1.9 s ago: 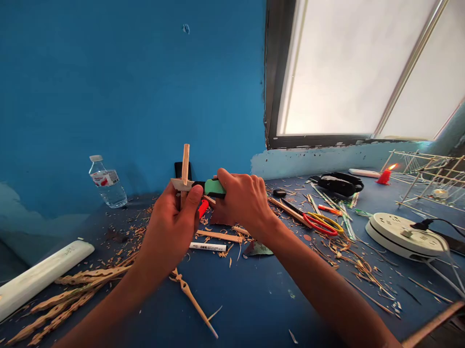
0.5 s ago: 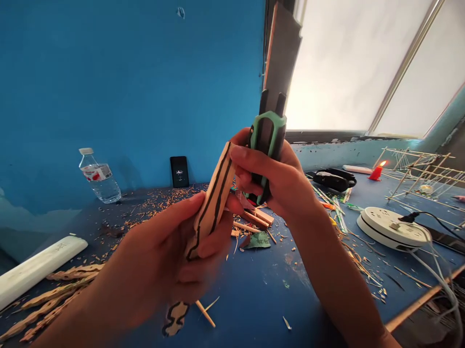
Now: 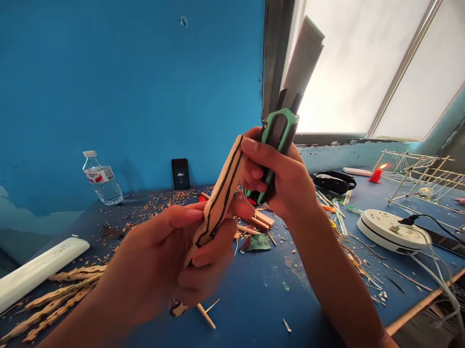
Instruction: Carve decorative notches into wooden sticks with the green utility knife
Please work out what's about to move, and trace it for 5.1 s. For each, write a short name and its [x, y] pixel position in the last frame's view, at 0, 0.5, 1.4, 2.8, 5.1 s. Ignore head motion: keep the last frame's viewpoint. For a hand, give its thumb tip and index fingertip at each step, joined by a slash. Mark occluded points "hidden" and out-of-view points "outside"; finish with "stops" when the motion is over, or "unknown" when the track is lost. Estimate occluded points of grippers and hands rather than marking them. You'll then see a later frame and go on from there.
wooden stick with black markings: [209, 224] [176, 185] [184, 187] [199, 271] [207, 170]
green and black utility knife: [282, 126] [222, 189] [207, 185] [232, 270] [223, 149]
left hand: [207, 210]/[236, 231] [206, 212]/[198, 198] [200, 179]/[198, 196] [229, 283]/[214, 281] [220, 164]/[218, 166]
right hand: [239, 139]/[247, 150] [227, 195]/[236, 190] [214, 189]/[213, 185] [233, 275]/[235, 272] [221, 155]/[228, 153]

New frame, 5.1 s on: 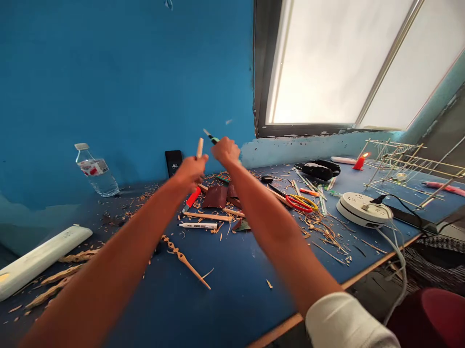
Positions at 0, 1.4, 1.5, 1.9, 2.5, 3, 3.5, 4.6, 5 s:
wooden stick with black markings: [198, 159] [179, 173] [181, 170] [181, 163] [162, 194] [161, 183] [166, 174] [170, 195] [170, 185]
green and black utility knife: [214, 140] [208, 183] [207, 176] [197, 158] [215, 137] [200, 164] [195, 180] [218, 172] [206, 191]
left hand: [210, 154]/[209, 156] [196, 178]/[192, 181] [196, 172]/[193, 180] [194, 163]/[189, 162] [173, 178]/[181, 185] [167, 178]/[166, 186] [188, 179]/[179, 169] [184, 206]/[183, 182] [197, 198]/[182, 178]
right hand: [212, 146]/[218, 143] [206, 188]/[215, 184] [208, 183]/[214, 180] [202, 164]/[203, 162] [212, 143]/[215, 145] [198, 170]/[206, 173] [200, 183]/[205, 179] [210, 178]/[223, 179] [207, 196]/[211, 192]

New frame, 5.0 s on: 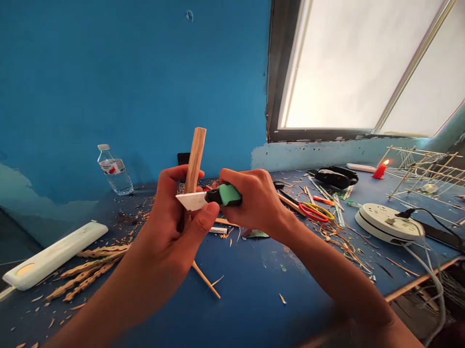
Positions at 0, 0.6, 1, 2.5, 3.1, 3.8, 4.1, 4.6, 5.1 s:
wooden stick with black markings: [190, 189] [194, 165] [199, 176] [219, 202] [202, 181] [176, 170] [172, 170] [180, 165] [191, 180]
green and black utility knife: [222, 195] [218, 167] [214, 175] [253, 156] [250, 137] [223, 159] [236, 146] [212, 173] [209, 169]
left hand: [217, 204]/[202, 182] [211, 168]/[206, 175] [215, 172]/[213, 170] [232, 190]/[234, 193] [204, 166]/[224, 174] [211, 177]/[192, 156] [210, 169]/[186, 148] [212, 179]/[194, 147] unknown
right hand: [223, 201]/[227, 197] [219, 172]/[222, 173] [217, 179]/[222, 179] [247, 163]/[252, 163] [229, 131]/[227, 143] [210, 173]/[225, 141] [219, 154]/[227, 154] [211, 175]/[214, 176] [215, 173]/[215, 169]

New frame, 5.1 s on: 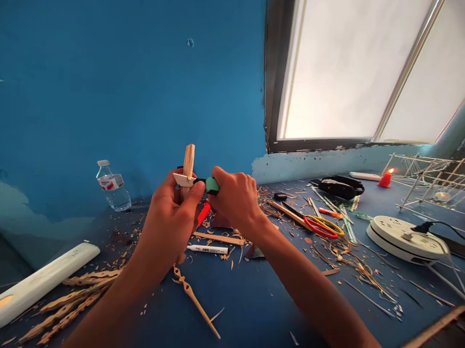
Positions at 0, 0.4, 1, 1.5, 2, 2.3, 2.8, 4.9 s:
wooden stick with black markings: [189, 199] [195, 203] [195, 194] [196, 199] [206, 208] [186, 204] [173, 195] [209, 222]
green and black utility knife: [209, 185] [210, 192] [210, 186] [210, 187] [234, 174] [225, 161] [224, 166] [258, 177]
right hand: [215, 189]/[215, 185] [217, 194]/[217, 193] [219, 188]/[218, 187] [217, 187]/[217, 190] [233, 180]/[234, 183] [213, 166]/[224, 175] [219, 171]/[224, 177] [246, 183]/[251, 179]

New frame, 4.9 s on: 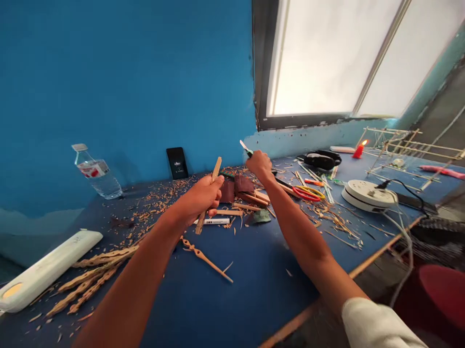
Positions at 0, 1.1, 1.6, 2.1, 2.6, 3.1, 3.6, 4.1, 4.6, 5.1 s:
wooden stick with black markings: [209, 195] [188, 172] [195, 164] [198, 159] [218, 195] [207, 197] [230, 234] [200, 228] [205, 284] [201, 289]
green and black utility knife: [249, 153] [234, 130] [215, 150] [212, 157] [216, 164] [222, 174] [225, 141] [212, 192] [208, 161] [232, 203]
left hand: [222, 176]/[223, 180] [224, 164]/[217, 153] unknown
right hand: [238, 158]/[242, 155] [219, 131]/[238, 143] [215, 151]/[219, 152] [215, 160]/[219, 162] unknown

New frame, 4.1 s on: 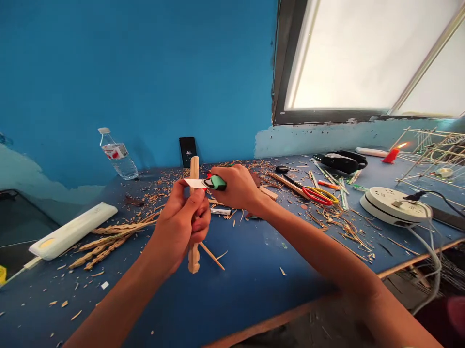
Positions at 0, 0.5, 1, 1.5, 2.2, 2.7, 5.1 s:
wooden stick with black markings: [194, 215] [189, 265] [191, 282] [190, 197] [189, 165] [194, 181] [113, 251]
green and black utility knife: [214, 183] [215, 152] [227, 195] [240, 120] [210, 161] [210, 164] hidden
left hand: [210, 191]/[201, 192] [224, 229]/[210, 232] [196, 246]/[206, 247] [192, 173]/[204, 176] [210, 154]/[198, 142] [212, 158]/[205, 165] [185, 148]/[182, 148]
right hand: [214, 188]/[216, 186] [211, 159]/[216, 159] [205, 205]/[208, 208] [218, 124]/[234, 145] [207, 168]/[217, 162] [215, 166]/[218, 164] unknown

